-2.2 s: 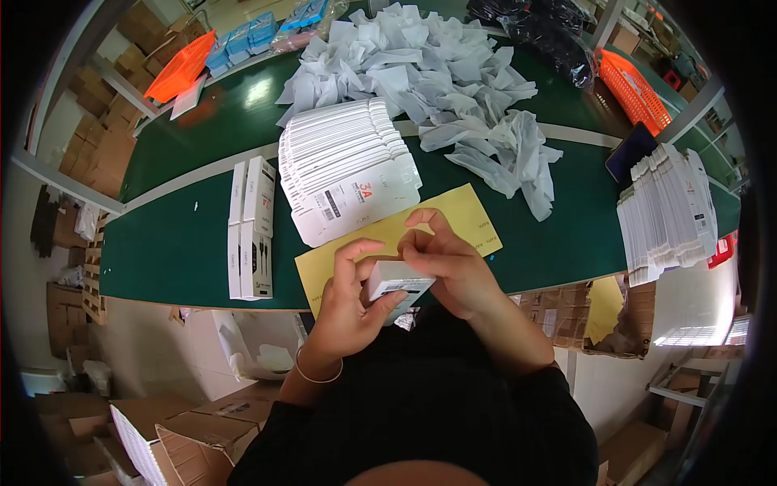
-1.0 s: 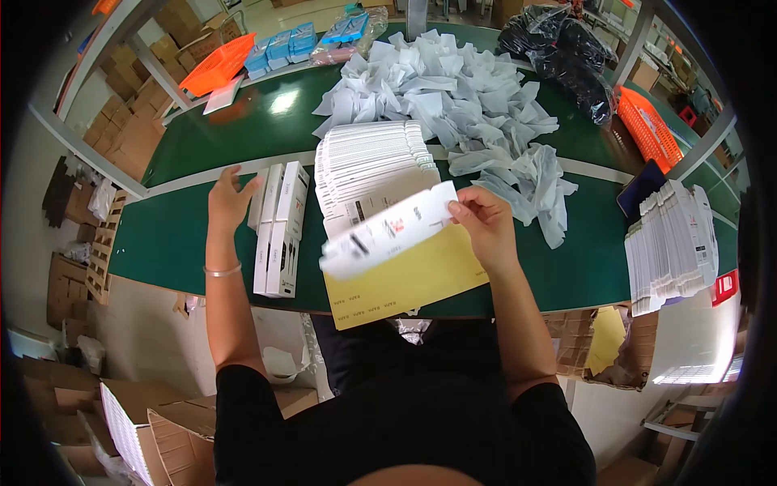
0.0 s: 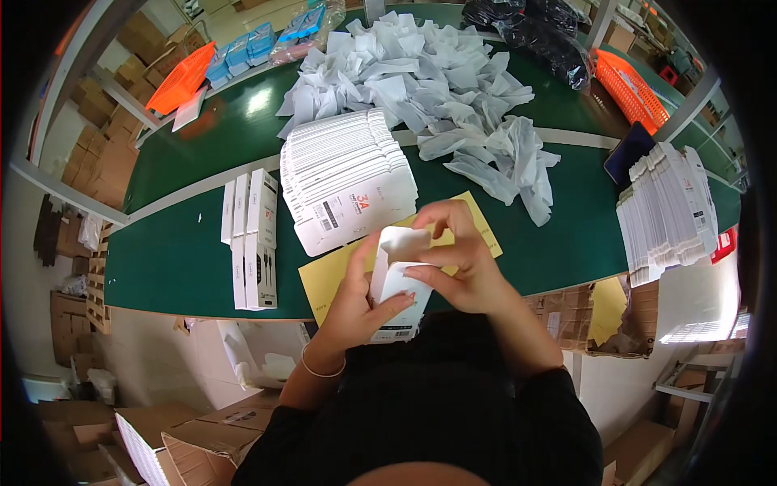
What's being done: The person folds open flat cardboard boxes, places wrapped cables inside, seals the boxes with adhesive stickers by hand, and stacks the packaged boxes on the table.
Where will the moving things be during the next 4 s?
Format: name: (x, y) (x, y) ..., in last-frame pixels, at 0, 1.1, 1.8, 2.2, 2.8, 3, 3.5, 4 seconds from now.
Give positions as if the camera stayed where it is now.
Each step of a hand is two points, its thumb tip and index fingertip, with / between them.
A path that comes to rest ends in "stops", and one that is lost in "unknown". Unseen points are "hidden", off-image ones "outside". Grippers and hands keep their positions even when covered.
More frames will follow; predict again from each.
white 3A cable box: (398, 283) (394, 310) (396, 298) (330, 219) (388, 285) (395, 287) stops
cable in white translucent wrap: hidden hidden (476, 175) (481, 173) (463, 186) (449, 224) (441, 205) (452, 213)
left hand: (412, 301)/(400, 264) (400, 297)/(391, 254) (399, 290)/(385, 242) (319, 264)/(304, 227) (389, 282)/(383, 247) (396, 285)/(389, 249) (405, 290)/(393, 257) (406, 290)/(394, 255)
right hand: (413, 278)/(408, 263) (422, 278)/(421, 254) (411, 285)/(408, 279) (490, 190)/(488, 175) (472, 184)/(467, 150) (459, 214)/(447, 180) (438, 214)/(438, 180) (445, 201)/(444, 174)

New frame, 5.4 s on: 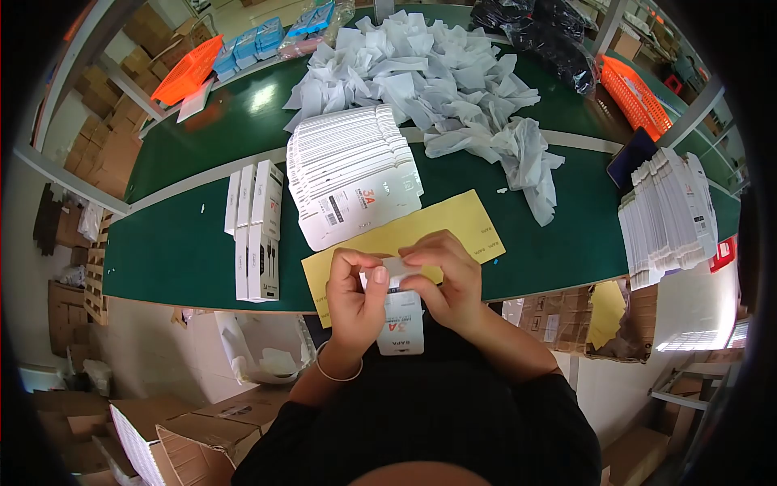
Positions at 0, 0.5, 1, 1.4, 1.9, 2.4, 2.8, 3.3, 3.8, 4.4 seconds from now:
white 3A cable box: (398, 309) (396, 316) (396, 315) (386, 295) (388, 294) (399, 311) (399, 315) (382, 294) (198, 267) (233, 261)
small clear seal sticker: hidden hidden hidden (477, 253) (478, 243) (418, 264) (407, 267) hidden hidden hidden
left hand: (380, 266)/(373, 251) (383, 268)/(378, 275) (399, 273)/(393, 261) (393, 264)/(385, 245) (395, 263)/(387, 246) (413, 282)/(406, 256) (407, 287)/(401, 257) (386, 311)/(369, 271) (211, 296)/(207, 289) (230, 287)/(204, 258)
right hand: (405, 272)/(410, 258) (409, 288)/(412, 278) (465, 248)/(465, 241) (471, 256)/(472, 251) (475, 248)/(475, 242) (420, 262)/(425, 241) (412, 270)/(419, 245) (409, 250)/(401, 228) (413, 207)/(406, 170) (423, 198)/(422, 177)

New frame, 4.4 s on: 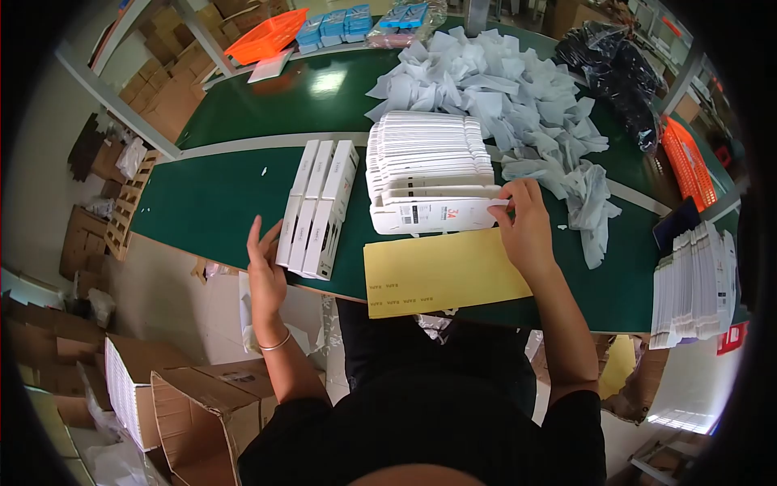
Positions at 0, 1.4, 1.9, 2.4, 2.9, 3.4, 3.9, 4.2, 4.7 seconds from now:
white 3A cable box: (437, 215) (421, 276) (315, 237) (464, 286) (471, 293) (469, 301) (451, 309) (458, 306) (448, 280)
white 3A cable box: (435, 221) (426, 272) (454, 189) (465, 208) stops
left hand: (282, 256)/(263, 220) (415, 255)/(438, 236) (328, 232)/(317, 205) (461, 302)/(458, 263) (459, 305)/(451, 271) (464, 306)/(458, 273) (448, 288)/(449, 250) (455, 287)/(456, 250) (444, 269)/(437, 226)
right hand: (497, 217)/(502, 196) (460, 241)/(463, 226) (501, 203)/(503, 200) (487, 256)/(485, 236) (500, 278)/(494, 276) (495, 286)/(491, 275) (484, 291)/(489, 258) (476, 280)/(476, 256) (499, 297)/(501, 288)

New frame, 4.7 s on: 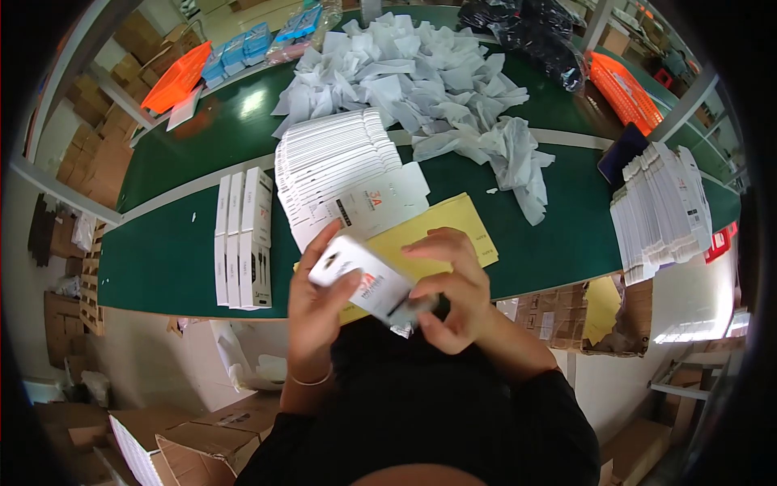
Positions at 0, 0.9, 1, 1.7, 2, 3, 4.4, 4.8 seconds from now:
white 3A cable box: (368, 282) (343, 262) (346, 267) (404, 297) (390, 301) (400, 324) (385, 315) (382, 320)
cable in white translucent wrap: (529, 194) (499, 202) (500, 207) (477, 226) (408, 255) hidden hidden hidden
cable in white translucent wrap: hidden (498, 183) (505, 188) (501, 204) stops
left hand: (358, 272)/(342, 231) (333, 265)/(335, 242) (336, 265)/(339, 240) (406, 299)/(392, 256) (400, 308)/(380, 253) (405, 308)/(400, 277) (375, 274)/(369, 259) (376, 276)/(371, 275)
right hand: (421, 286)/(417, 277) (518, 208)/(517, 184) (525, 216)/(525, 194) (479, 229)/(509, 197) (423, 268)/(428, 237) (422, 311)/(408, 272) (393, 286)/(395, 269) (398, 299)/(394, 276)

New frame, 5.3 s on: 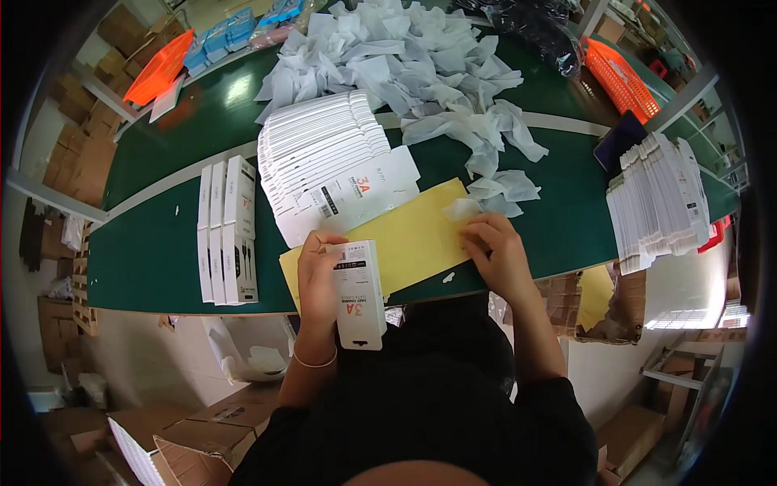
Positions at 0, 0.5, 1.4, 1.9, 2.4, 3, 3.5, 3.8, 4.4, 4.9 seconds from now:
white 3A cable box: (359, 294) (372, 293) (394, 305) (388, 311) (392, 295) (139, 240) (187, 201) stops
white 3A cable box: (357, 192) (357, 192) (357, 192) (357, 192) (357, 192) (355, 193) (371, 214) (385, 259) (385, 284) (382, 270)
small clear seal sticker: hidden (467, 243) (413, 254) (395, 262) hidden hidden hidden hidden hidden hidden
left hand: (343, 247)/(345, 242) (364, 263)/(362, 243) (398, 277)/(393, 250) (395, 283)/(391, 256) (395, 295)/(379, 255) (138, 242)/(122, 220) (190, 191)/(180, 185) (199, 191)/(181, 177) (388, 307)/(406, 278) (392, 283)/(373, 240)
right hand: (466, 243)/(464, 232) (470, 243)/(471, 239) (422, 253)/(425, 225) (410, 262)/(402, 238) (396, 257)/(388, 232) (405, 175)/(416, 168) (437, 165)/(437, 164) (449, 197)/(451, 194) (416, 227)/(409, 217) (403, 258)/(395, 243)

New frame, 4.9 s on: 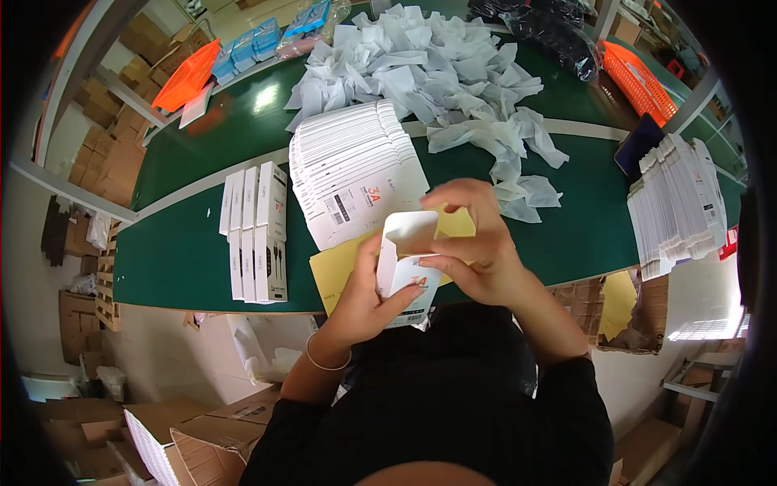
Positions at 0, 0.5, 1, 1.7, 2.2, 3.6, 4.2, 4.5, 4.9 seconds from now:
white 3A cable box: (408, 270) (432, 308) (421, 310) (409, 295) (358, 231) (411, 267) (403, 294) (409, 304) (410, 303)
cable in white translucent wrap: (524, 197) (524, 197) (524, 197) (524, 197) (518, 196) (428, 241) hidden hidden hidden
left hand: (417, 283)/(400, 242) (423, 316)/(420, 279) (415, 290)/(407, 258) (411, 283)/(405, 250) (332, 258)/(322, 230) (418, 282)/(402, 244) (385, 271)/(368, 244) (393, 270)/(380, 244) (399, 268)/(390, 261)
right hand: (428, 258)/(420, 244) (467, 283)/(453, 284) (441, 273)/(436, 251) (424, 260)/(424, 254) (543, 217)/(531, 194) (428, 253)/(430, 242) (409, 283)/(408, 259) (416, 274)/(420, 257) (423, 279)/(428, 261)

